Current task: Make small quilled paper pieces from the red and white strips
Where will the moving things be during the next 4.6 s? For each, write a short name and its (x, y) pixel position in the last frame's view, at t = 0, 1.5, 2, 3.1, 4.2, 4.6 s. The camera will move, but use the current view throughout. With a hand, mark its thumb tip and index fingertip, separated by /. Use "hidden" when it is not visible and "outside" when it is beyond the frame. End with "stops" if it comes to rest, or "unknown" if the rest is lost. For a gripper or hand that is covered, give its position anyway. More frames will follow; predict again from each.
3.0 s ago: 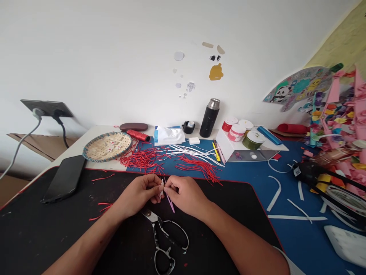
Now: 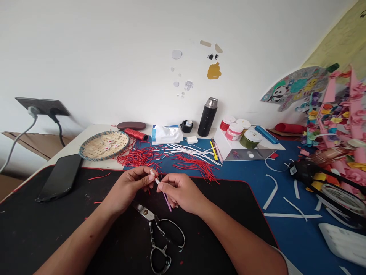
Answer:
pink tweezers: (166, 197) (155, 189) (158, 183) (166, 176) (169, 182) (168, 178)
small red and white paper piece: (155, 177) (151, 173) (146, 168) (149, 172) stops
left hand: (158, 176)/(156, 178) (152, 168)/(151, 172) (145, 165)/(144, 167) (148, 169)/(149, 170) (148, 167)/(151, 168) (150, 169)/(152, 167)
right hand: (159, 186)/(159, 192) (159, 196)/(158, 191) (159, 188)/(159, 183) (168, 166)/(169, 172) (163, 187)/(164, 187) (161, 181)/(160, 178)

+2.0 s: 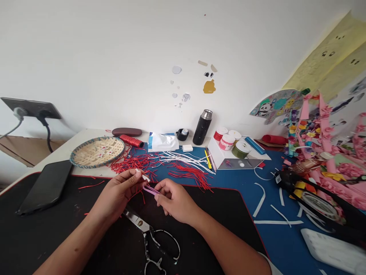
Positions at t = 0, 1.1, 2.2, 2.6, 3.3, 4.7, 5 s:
pink tweezers: (156, 192) (165, 185) (166, 191) (167, 187) (170, 190) (170, 193) (170, 193)
small red and white paper piece: (144, 176) (147, 181) (145, 181) (145, 180) (149, 186) stops
left hand: (144, 174)/(141, 175) (147, 178)/(147, 179) (146, 176)/(148, 177) (147, 177)/(149, 176) (149, 181)/(151, 181) (153, 184)/(154, 184) (153, 183)/(155, 184)
right hand: (156, 197)/(155, 192) (166, 175)/(166, 181) (159, 196)/(159, 196) (158, 190)/(157, 187) (158, 191)/(156, 187) (157, 194)/(153, 192) (157, 194)/(154, 192)

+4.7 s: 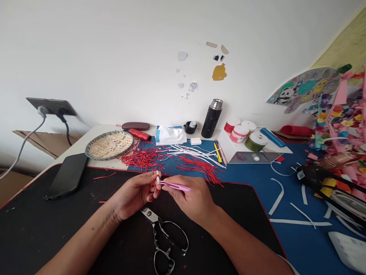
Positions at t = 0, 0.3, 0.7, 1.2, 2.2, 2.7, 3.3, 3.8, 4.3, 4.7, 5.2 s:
pink tweezers: (176, 186) (175, 187) (176, 185) (178, 177) (173, 180) (170, 180) (167, 185) (166, 189) (170, 195) (170, 202) (171, 203)
left hand: (159, 176)/(161, 177) (160, 176)/(162, 177) (160, 176)/(163, 176) (160, 178)/(163, 179) (165, 189)/(163, 188) (164, 188)/(161, 188) (160, 184)/(158, 183) (159, 180)/(159, 179) (158, 175)/(160, 177) (159, 175)/(161, 177) (161, 180)/(163, 179)
right hand: (163, 186)/(160, 185) (163, 187)/(161, 185) (164, 186)/(162, 185) (164, 181)/(164, 188) (164, 180)/(172, 189) (163, 179)/(167, 195) (163, 187)/(160, 186) (161, 189)/(162, 194) (161, 186)/(167, 197) stops

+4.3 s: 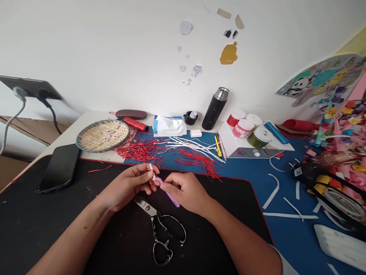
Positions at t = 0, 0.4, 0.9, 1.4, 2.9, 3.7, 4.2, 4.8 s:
pink tweezers: (168, 192) (168, 199) (170, 202) (170, 201) (173, 172) (173, 171) (166, 176) (164, 181)
small red and white paper piece: (153, 173) (153, 173) (153, 173) (153, 172) (158, 177) (159, 178) (156, 174) (156, 175)
left hand: (156, 174)/(158, 174) (158, 173)/(159, 174) (160, 179)/(161, 175) (160, 178)/(161, 176) (163, 180)/(164, 179) (165, 183)/(164, 182) (160, 176)/(161, 175) (159, 174)/(161, 174)
right hand: (159, 184)/(165, 193) (159, 187)/(164, 195) (155, 187)/(164, 196) (159, 181)/(163, 195) (165, 176)/(167, 182) (164, 174)/(168, 184) (164, 180)/(162, 173) (164, 181)/(160, 185)

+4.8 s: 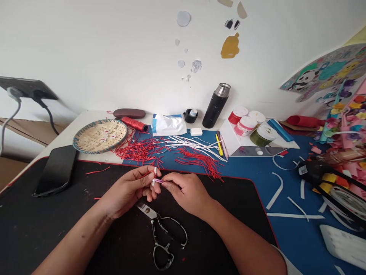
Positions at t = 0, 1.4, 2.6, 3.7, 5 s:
pink tweezers: (164, 183) (168, 198) (162, 196) stops
small red and white paper piece: (154, 176) (156, 175) (162, 177) (161, 177) (165, 178)
left hand: (158, 176)/(160, 176) (162, 178)/(161, 179) (164, 176)/(162, 177) (163, 177)/(162, 178) (168, 178)/(162, 180)
right hand: (163, 183)/(159, 186) (163, 185)/(162, 194) (163, 180)/(163, 183) (163, 182)/(163, 187) (167, 178)/(165, 180)

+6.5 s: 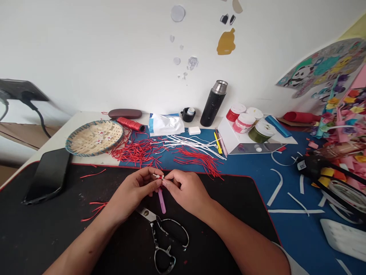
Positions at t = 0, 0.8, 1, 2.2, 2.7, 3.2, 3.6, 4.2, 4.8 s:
left hand: (166, 180)/(164, 177) (165, 180)/(165, 173) (161, 175)/(163, 171) (159, 176)/(156, 183) (162, 177)/(159, 185) (165, 181)/(159, 186) (165, 181)/(158, 187) (161, 184)/(154, 194) (161, 180)/(156, 188)

